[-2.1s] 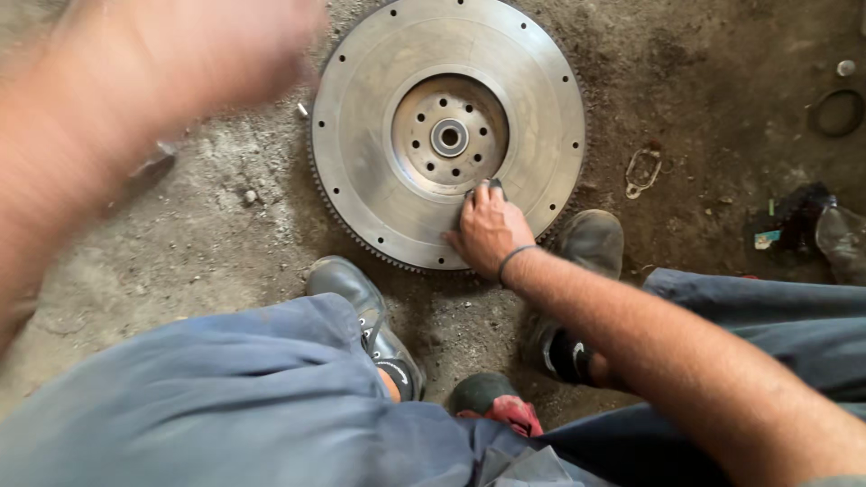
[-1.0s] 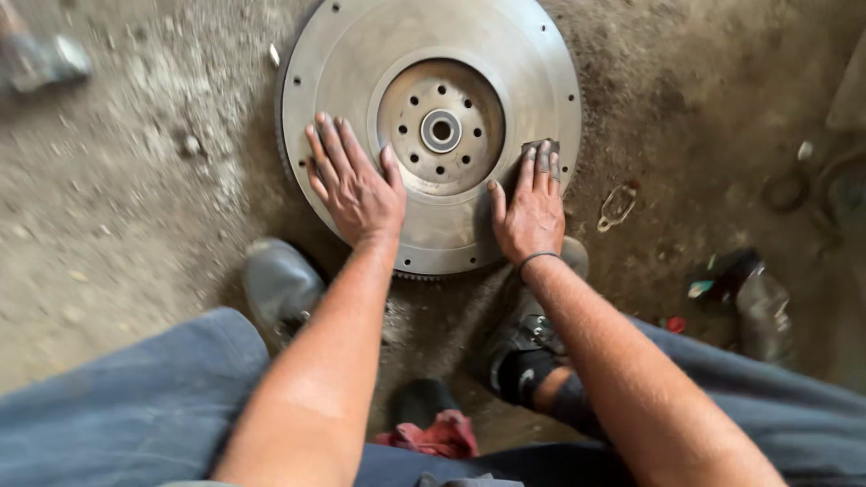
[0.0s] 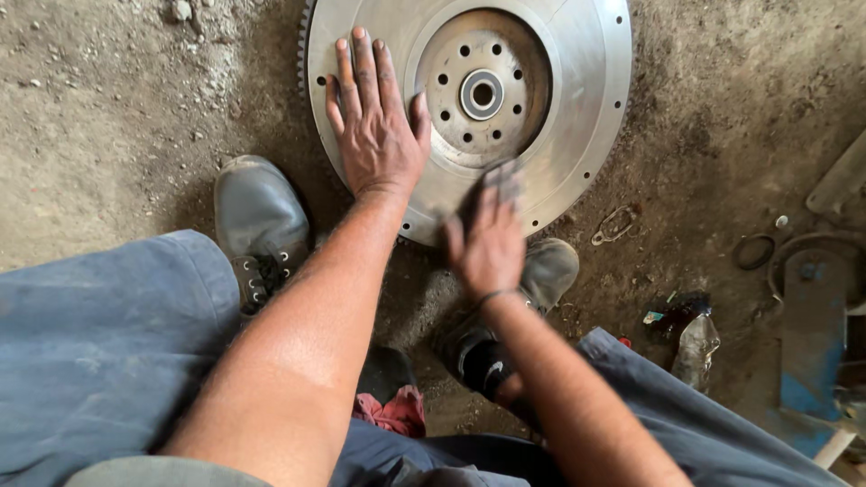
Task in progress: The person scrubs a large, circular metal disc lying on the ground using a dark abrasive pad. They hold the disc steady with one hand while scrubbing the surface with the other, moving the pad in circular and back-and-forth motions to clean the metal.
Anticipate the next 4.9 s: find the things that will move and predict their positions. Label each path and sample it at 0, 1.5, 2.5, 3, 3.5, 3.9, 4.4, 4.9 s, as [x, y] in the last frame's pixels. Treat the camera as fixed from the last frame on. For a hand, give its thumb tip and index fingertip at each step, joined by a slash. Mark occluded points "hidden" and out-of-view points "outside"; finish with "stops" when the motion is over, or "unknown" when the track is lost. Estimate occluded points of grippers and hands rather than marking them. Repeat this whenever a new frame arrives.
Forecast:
dark abrasive pad: [499, 176] [516, 181] [558, 112] [560, 113] [549, 141] [501, 196] [572, 172] [590, 152]
right hand: [446, 213]/[502, 168] [461, 209]/[515, 170] [501, 136]/[556, 108] [500, 139]/[558, 108] [485, 165]/[548, 130] [443, 222]/[505, 180] [509, 172]/[572, 162] [536, 147]/[593, 146]

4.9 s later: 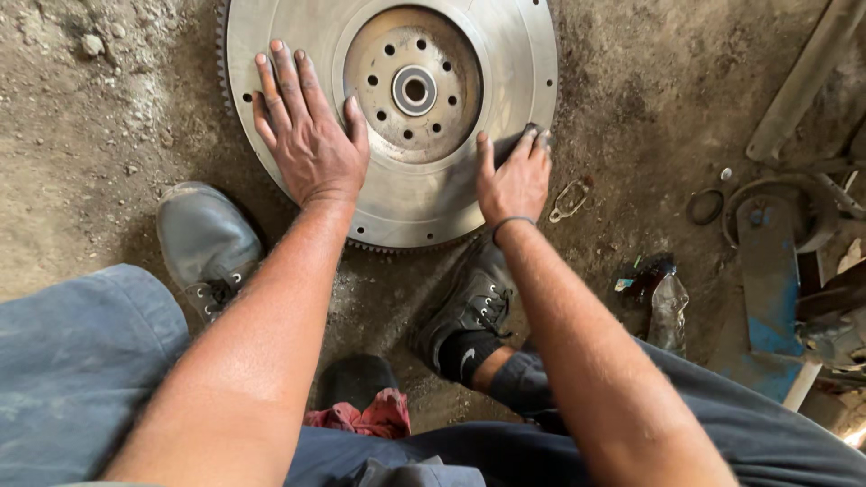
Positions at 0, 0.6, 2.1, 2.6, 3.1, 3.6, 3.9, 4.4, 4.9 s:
dark abrasive pad: [533, 138] [546, 118] [485, 139] [491, 143] [500, 95] [481, 43] [487, 48] [500, 69] [449, 182]
left hand: [349, 102]/[294, 52] [350, 103]/[295, 53] [349, 107]/[295, 57] [350, 107]/[296, 56] [350, 109]/[296, 58] [351, 108]/[296, 57] [356, 111]/[299, 55] [353, 98]/[311, 36] [336, 58]/outside
right hand: [479, 140]/[537, 132] [490, 133]/[545, 110] [424, 175]/[483, 129] [438, 176]/[489, 131] [446, 137]/[497, 85] [427, 107]/[477, 45] [445, 108]/[485, 51] [456, 121]/[495, 68] [406, 204]/[450, 167]

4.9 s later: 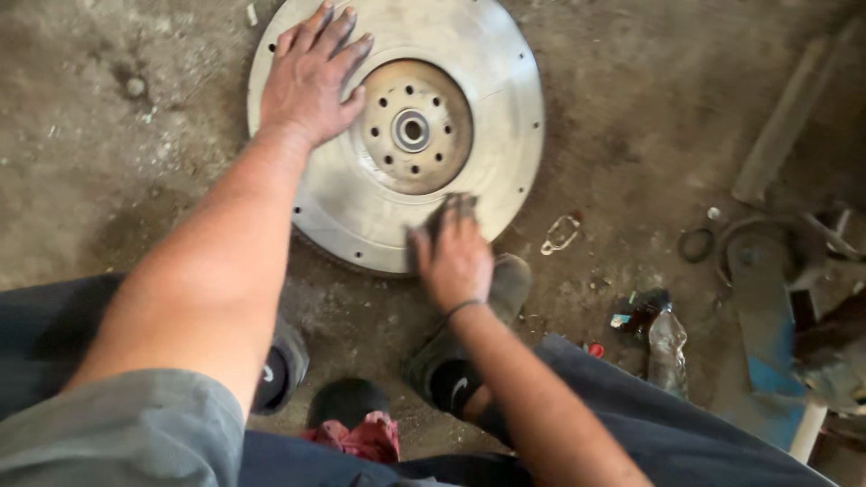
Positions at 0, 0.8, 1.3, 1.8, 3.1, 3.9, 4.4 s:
dark abrasive pad: [459, 207] [514, 185] [517, 182] [526, 149] [485, 134] [505, 94] [484, 132]
left hand: [361, 91]/[366, 38] [352, 126]/[316, 67] stops
right hand: [418, 226]/[461, 193] [461, 199]/[513, 174] [465, 191]/[519, 168] [474, 166]/[524, 131] [435, 165]/[484, 124] [451, 132]/[503, 93] [428, 172]/[479, 125]

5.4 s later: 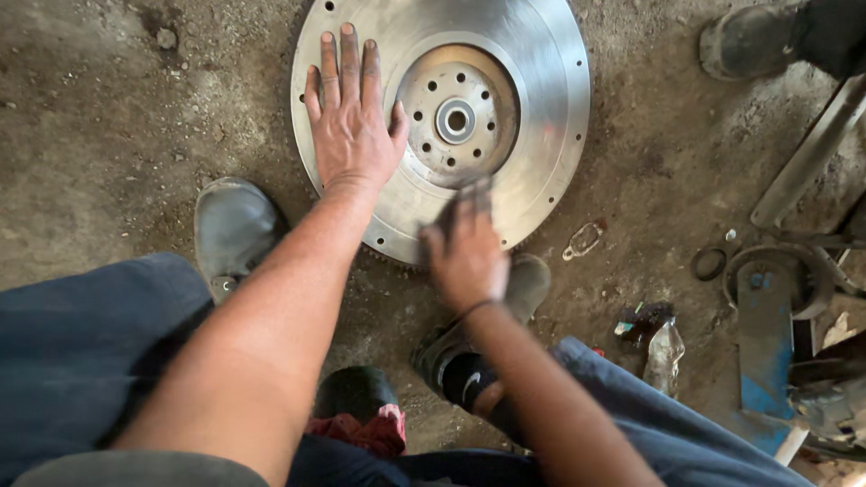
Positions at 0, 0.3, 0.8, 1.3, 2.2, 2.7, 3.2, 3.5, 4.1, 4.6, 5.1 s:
dark abrasive pad: [474, 192] [414, 212] [392, 194] [434, 204] [543, 190] [536, 205] [605, 60] outside outside outside outside
right hand: [426, 226]/[471, 185] [393, 262]/[412, 214] [388, 242]/[383, 206] [422, 238]/[432, 207] [485, 195]/[543, 180] [474, 205]/[537, 193] [548, 65]/[606, 52] outside [433, 14]/outside outside outside

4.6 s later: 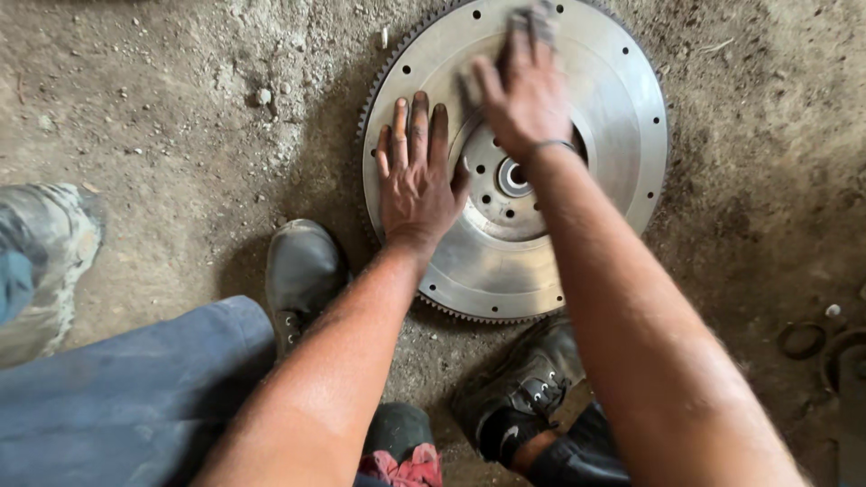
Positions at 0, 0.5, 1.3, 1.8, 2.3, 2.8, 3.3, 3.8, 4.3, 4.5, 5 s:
dark abrasive pad: [532, 20] [491, 10] [629, 65] [609, 213] [601, 155] [580, 226] [585, 226] [627, 148] [613, 147] [596, 200] [612, 178]
right hand: [477, 65]/[528, 17] [447, 54]/[482, 2] [583, 86]/[623, 55] [559, 201]/[610, 196] [548, 165]/[600, 136] [574, 219]/[589, 223] [572, 223]/[591, 224] [608, 154]/[626, 147] [596, 153]/[617, 154] [581, 191]/[596, 193] [592, 167]/[608, 170]

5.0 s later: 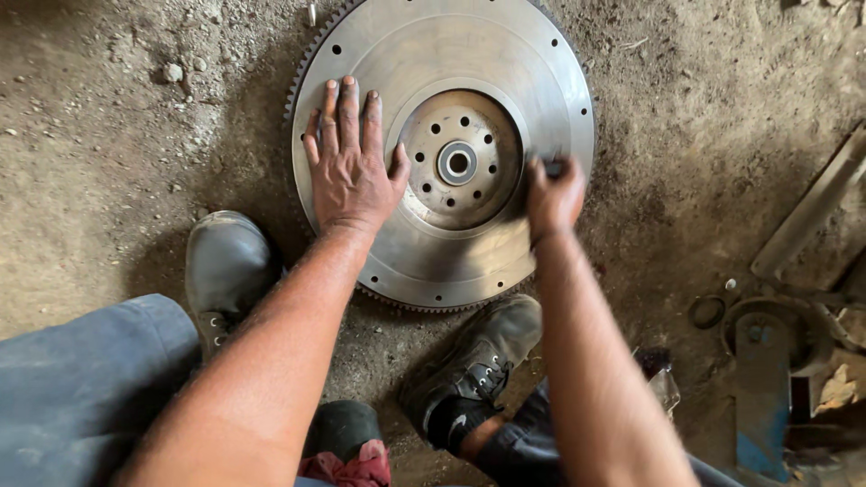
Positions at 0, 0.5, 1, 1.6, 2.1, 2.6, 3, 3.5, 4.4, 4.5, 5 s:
dark abrasive pad: [551, 166] [558, 140] [570, 89] [585, 95] [563, 177] [452, 240] [538, 218] [527, 235] [563, 220] [567, 213] [572, 212]
right hand: [531, 156]/[547, 158] [537, 139]/[555, 139] [555, 98]/[574, 97] [570, 100]/[585, 99] [549, 172]/[565, 169] [444, 242]/[457, 236] [517, 224]/[534, 219] [514, 232]/[534, 230] [555, 218]/[571, 225] [560, 213]/[575, 219] [565, 211]/[582, 219]

